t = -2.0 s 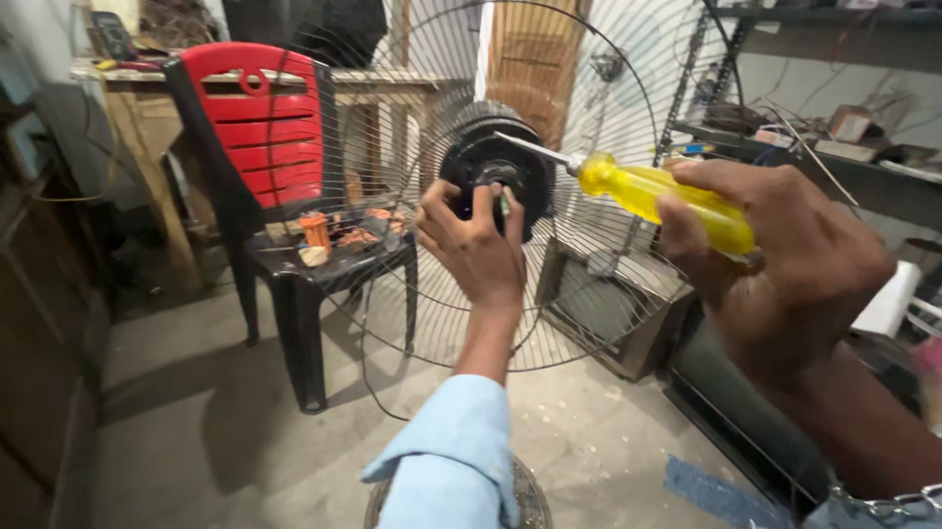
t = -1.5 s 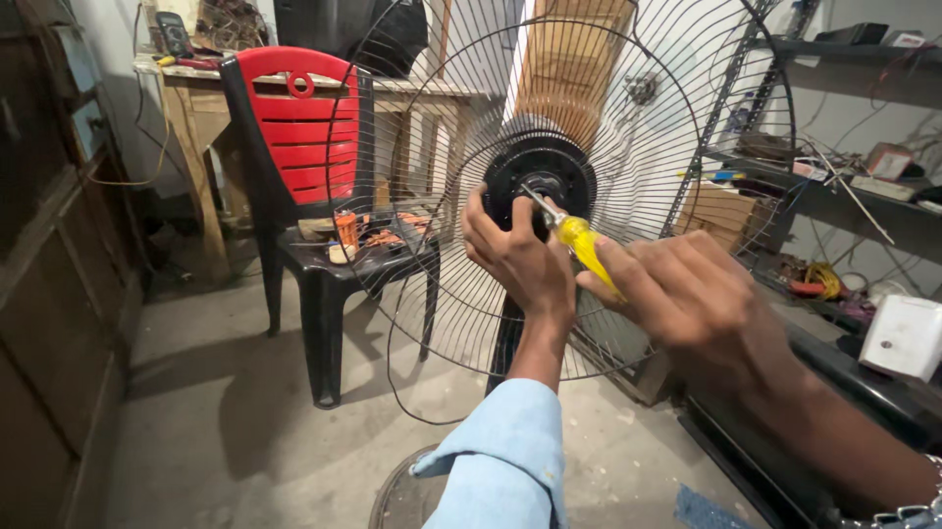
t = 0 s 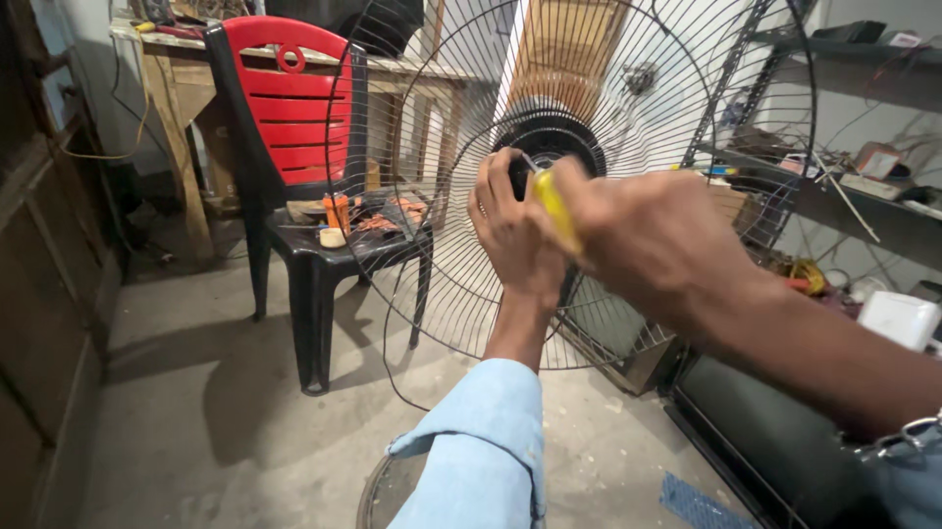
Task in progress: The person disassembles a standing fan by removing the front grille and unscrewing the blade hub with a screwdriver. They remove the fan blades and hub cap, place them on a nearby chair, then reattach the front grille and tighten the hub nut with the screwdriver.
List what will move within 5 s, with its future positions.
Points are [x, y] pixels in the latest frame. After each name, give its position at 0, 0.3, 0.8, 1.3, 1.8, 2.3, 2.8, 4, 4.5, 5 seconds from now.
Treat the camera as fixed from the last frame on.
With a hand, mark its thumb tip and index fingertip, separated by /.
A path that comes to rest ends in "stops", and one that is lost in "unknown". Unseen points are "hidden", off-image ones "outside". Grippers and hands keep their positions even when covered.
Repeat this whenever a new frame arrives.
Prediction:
yellow-handled screwdriver: [551, 200] [539, 188] [551, 193] [562, 204] [562, 187] [536, 210] [547, 196] [521, 208] [533, 210] [516, 216]
left hand: [555, 191]/[539, 173] [535, 191]/[528, 172] [561, 193]/[538, 176] [559, 197]/[539, 181] [558, 196]/[537, 182] [558, 188]/[528, 173] [557, 191]/[527, 173] [557, 192]/[530, 180] [545, 188]/[527, 177] [548, 192]/[526, 182]
right hand: [562, 218]/[581, 186] [546, 200]/[591, 202] [577, 221]/[558, 193] [568, 250]/[600, 217] [556, 201]/[602, 205] [562, 261]/[535, 217] [539, 200]/[578, 203] [531, 245]/[501, 219] [534, 226]/[534, 200] [530, 246]/[496, 209]

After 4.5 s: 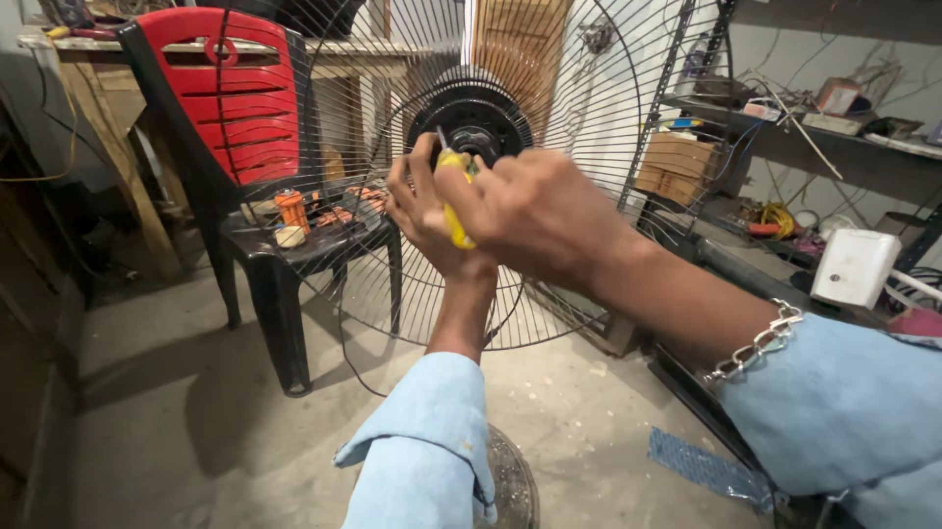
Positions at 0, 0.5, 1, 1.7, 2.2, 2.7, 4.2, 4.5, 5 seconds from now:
yellow-handled screwdriver: [453, 188] [439, 197] [514, 166] [745, 115] [554, 231] [519, 196] [514, 191] stops
left hand: [480, 163]/[461, 153] [483, 166]/[459, 159] [487, 189]/[463, 169] [484, 170]/[467, 172] [480, 192]/[453, 151] [484, 179]/[463, 129] [484, 174]/[437, 154] [483, 173]/[430, 164] [480, 167]/[425, 169]
right hand: [458, 205]/[453, 177] [458, 226]/[417, 191] [492, 200]/[506, 150] [734, 52]/[726, 58] [528, 242]/[524, 208] [496, 212]/[497, 151] [494, 194]/[493, 147] [493, 203]/[485, 143] [495, 201]/[481, 145]

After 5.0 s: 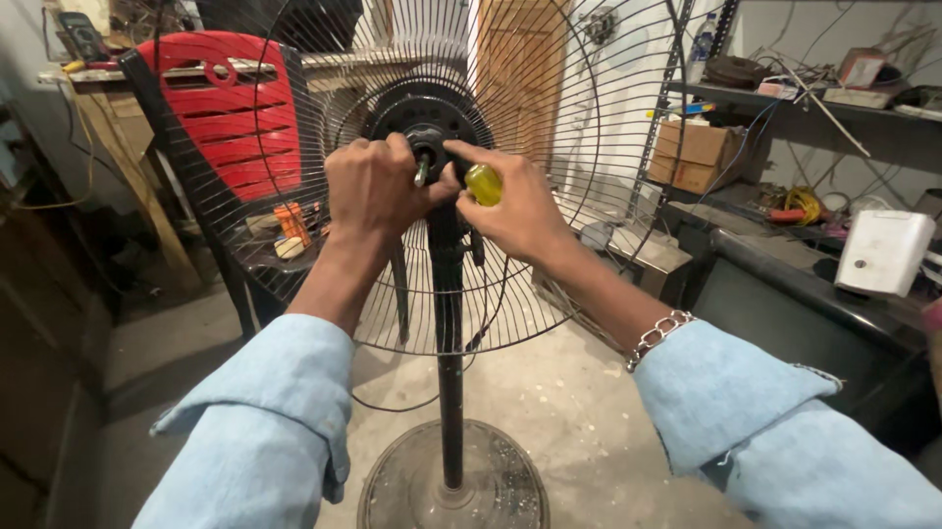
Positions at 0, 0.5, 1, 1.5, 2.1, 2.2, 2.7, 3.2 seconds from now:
yellow-handled screwdriver: [483, 184] [475, 171] [472, 167] [462, 161] [466, 177] [463, 177] [445, 172] [458, 192]
left hand: [452, 166]/[396, 172] [463, 168]/[401, 183] [462, 156]/[411, 184] [455, 149]/[415, 185] [452, 168]/[406, 174] [449, 167]/[406, 175] [427, 181]/[417, 168] [431, 177]/[416, 151]
right hand: [464, 200]/[447, 144] [463, 193]/[438, 132] [465, 194]/[439, 124] [460, 185]/[427, 116] [450, 194]/[432, 122] [450, 195]/[430, 123] [455, 161]/[445, 122] [459, 176]/[468, 165]

